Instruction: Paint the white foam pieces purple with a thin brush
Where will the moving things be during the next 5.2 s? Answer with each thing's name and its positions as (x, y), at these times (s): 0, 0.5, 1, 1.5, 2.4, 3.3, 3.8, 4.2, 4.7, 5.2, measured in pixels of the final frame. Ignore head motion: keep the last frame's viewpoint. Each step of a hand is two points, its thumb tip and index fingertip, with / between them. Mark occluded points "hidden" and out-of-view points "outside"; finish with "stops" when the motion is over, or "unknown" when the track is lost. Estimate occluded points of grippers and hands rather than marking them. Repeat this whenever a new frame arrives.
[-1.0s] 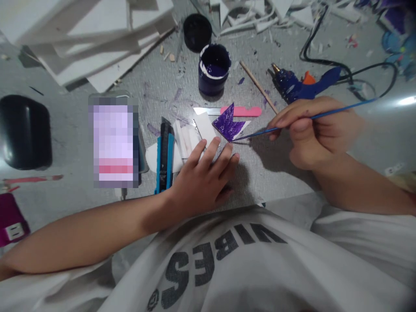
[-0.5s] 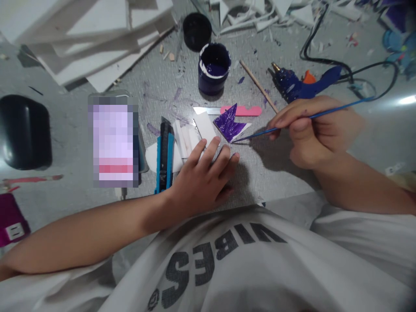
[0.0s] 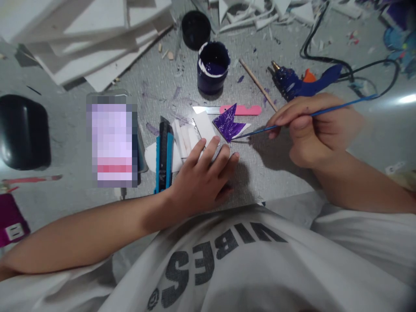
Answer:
thin blue paintbrush: (303, 117) (297, 118) (296, 120) (300, 117) (306, 113) (306, 114) (311, 111) stops
right hand: (285, 120)/(266, 126) (282, 122)/(262, 128) (280, 124)/(262, 130) (287, 119)/(267, 124) (289, 119)/(266, 123) (292, 117)/(267, 123) (299, 113)/(269, 120) (300, 114)/(269, 120) (297, 111)/(268, 121) (296, 116)/(270, 123)

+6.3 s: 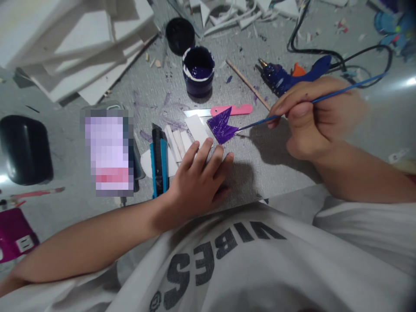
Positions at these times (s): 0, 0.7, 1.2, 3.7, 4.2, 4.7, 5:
thin blue paintbrush: (307, 104) (310, 103) hidden (308, 104) (318, 98) (331, 89) (340, 83)

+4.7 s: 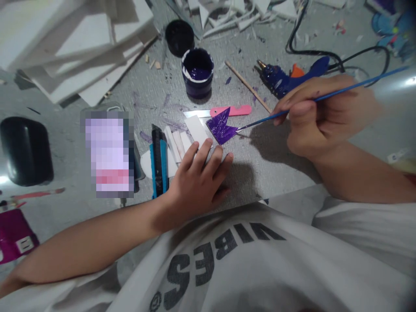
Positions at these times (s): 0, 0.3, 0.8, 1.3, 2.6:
thin blue paintbrush: (328, 90) (337, 84) (353, 45) (247, 6) (309, 106)

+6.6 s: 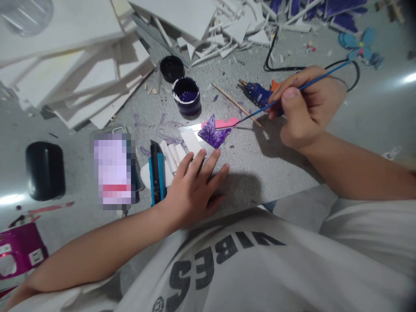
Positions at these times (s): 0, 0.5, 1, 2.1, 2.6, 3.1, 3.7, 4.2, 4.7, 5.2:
thin blue paintbrush: (291, 94) (283, 102) (285, 98) (293, 95) (287, 93) (257, 104) (249, 116) (254, 118) (264, 129) (310, 140)
right hand: (286, 92)/(265, 105) (278, 96)/(260, 111) (281, 96)/(263, 105) (292, 90)/(274, 99) (259, 114)/(258, 114) (227, 143)/(234, 129) (236, 133)/(233, 134) (244, 138)/(242, 141) (258, 143)/(256, 147) (289, 161)/(297, 168)

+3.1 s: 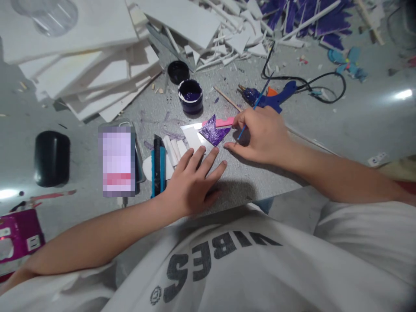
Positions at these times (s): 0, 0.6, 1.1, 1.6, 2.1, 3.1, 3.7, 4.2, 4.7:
thin blue paintbrush: (254, 107) (247, 118) (251, 120) (260, 131) (303, 143) (318, 133) (295, 125) (239, 117) (247, 120)
purple-painted pointed foam piece: (214, 133) (214, 133) (214, 134) (214, 134) (214, 134) (217, 136) (205, 131) stops
left hand: (213, 188)/(224, 164) (214, 189)/(225, 164) (215, 189)/(225, 164) (214, 188)/(225, 163) (216, 187)/(223, 162) (219, 150)/(207, 120) (210, 145)/(185, 112) stops
right hand: (225, 142)/(232, 129) (234, 133)/(231, 134) (242, 138)/(240, 141) (255, 143)/(253, 148) (283, 162)/(290, 169) (287, 155)/(315, 167) (264, 159)/(275, 156) (214, 155)/(226, 132) (223, 137)/(231, 134)

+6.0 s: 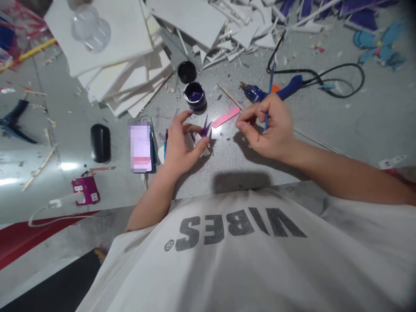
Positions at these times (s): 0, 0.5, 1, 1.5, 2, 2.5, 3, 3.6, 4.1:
thin blue paintbrush: (268, 102) (345, 142) (342, 168) (264, 159) (260, 164) (244, 103) (238, 104) (256, 101) (276, 109)
purple-painted pointed foam piece: (204, 131) (221, 134) (223, 138) (223, 138) (223, 138) (222, 138) (223, 138) (232, 142) (248, 140)
white foam rectangle: (206, 143) (206, 143) (206, 143) (206, 143) (206, 143) (206, 143) (206, 143) (216, 142) (231, 139)
left hand: (206, 139)/(192, 113) (226, 142)/(218, 114) (201, 169)/(200, 174) (225, 184)/(222, 180) (235, 185)/(226, 181) (149, 228)/(141, 237) (133, 217)/(143, 206) (202, 158)/(206, 133) (206, 161)/(196, 128)
right hand: (232, 123)/(248, 122) (286, 151)/(319, 152) (290, 167)/(316, 174) (235, 177)/(260, 176) (226, 178)/(249, 184) (233, 151)/(235, 130) (228, 145)/(232, 129) (234, 153)/(244, 133) (257, 147)/(255, 134)

